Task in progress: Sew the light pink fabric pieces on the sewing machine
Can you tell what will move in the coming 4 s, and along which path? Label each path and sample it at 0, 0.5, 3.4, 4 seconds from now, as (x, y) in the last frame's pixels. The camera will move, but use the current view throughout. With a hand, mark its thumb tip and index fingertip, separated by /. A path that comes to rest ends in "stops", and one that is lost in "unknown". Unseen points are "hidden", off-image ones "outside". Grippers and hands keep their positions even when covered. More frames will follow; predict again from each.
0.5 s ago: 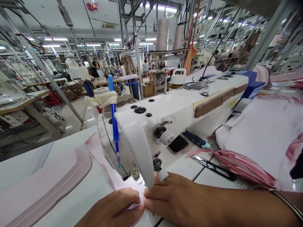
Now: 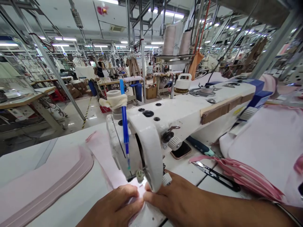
light pink fabric piece with pink trim: (115, 172) (112, 169) (109, 171) outside
left hand: (137, 208)/(146, 204) (136, 202)/(143, 192) (135, 203)/(138, 186) outside
right hand: (155, 210)/(146, 203) (152, 207)/(145, 203) (153, 195)/(150, 194) (154, 221)/(146, 221)

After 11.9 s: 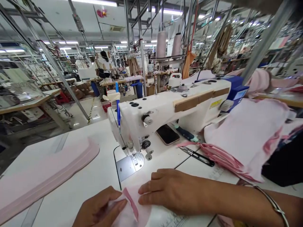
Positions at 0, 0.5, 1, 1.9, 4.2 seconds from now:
light pink fabric piece with pink trim: (129, 209) (136, 205) (138, 202) (141, 201) (133, 174)
right hand: (157, 201)/(139, 205) (156, 201)/(152, 199) (158, 199)/(159, 201) (160, 196)/(159, 197) (148, 166)/(140, 172)

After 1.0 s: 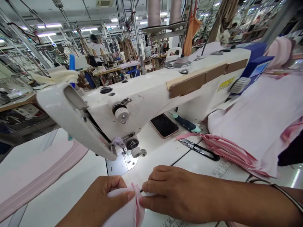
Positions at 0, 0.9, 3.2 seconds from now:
light pink fabric piece with pink trim: (126, 211) (129, 209) (123, 175)
left hand: (136, 190)/(120, 201) (138, 187)/(124, 196) (120, 191)/(131, 174)
right hand: (149, 208)/(152, 206) (152, 204)/(152, 203) (139, 167)/(131, 173)

